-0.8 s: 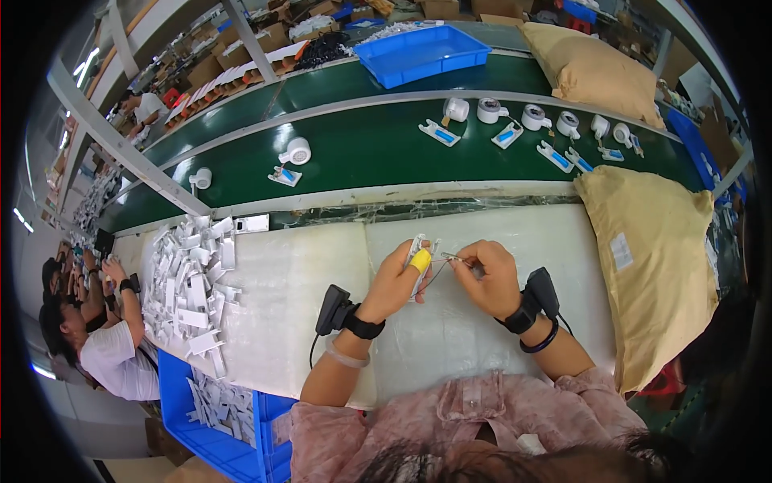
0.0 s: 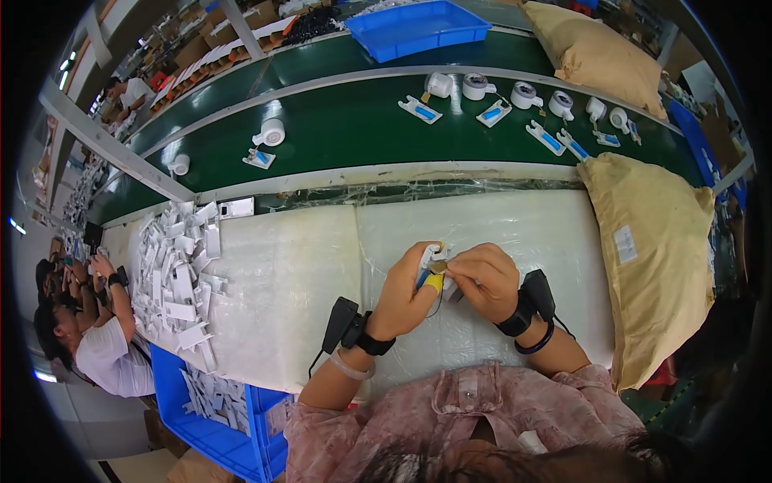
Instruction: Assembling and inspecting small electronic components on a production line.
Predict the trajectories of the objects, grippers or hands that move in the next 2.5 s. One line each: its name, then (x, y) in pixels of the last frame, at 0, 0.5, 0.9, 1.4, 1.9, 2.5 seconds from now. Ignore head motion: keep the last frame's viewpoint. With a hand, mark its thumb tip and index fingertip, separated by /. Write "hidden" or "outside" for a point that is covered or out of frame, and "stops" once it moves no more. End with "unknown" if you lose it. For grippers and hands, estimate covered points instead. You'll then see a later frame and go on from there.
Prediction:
left hand: (426, 282)/(438, 249) (429, 294)/(441, 259) (438, 286)/(443, 260) (443, 278)/(446, 253) (446, 277)/(450, 260) (447, 285)/(452, 260)

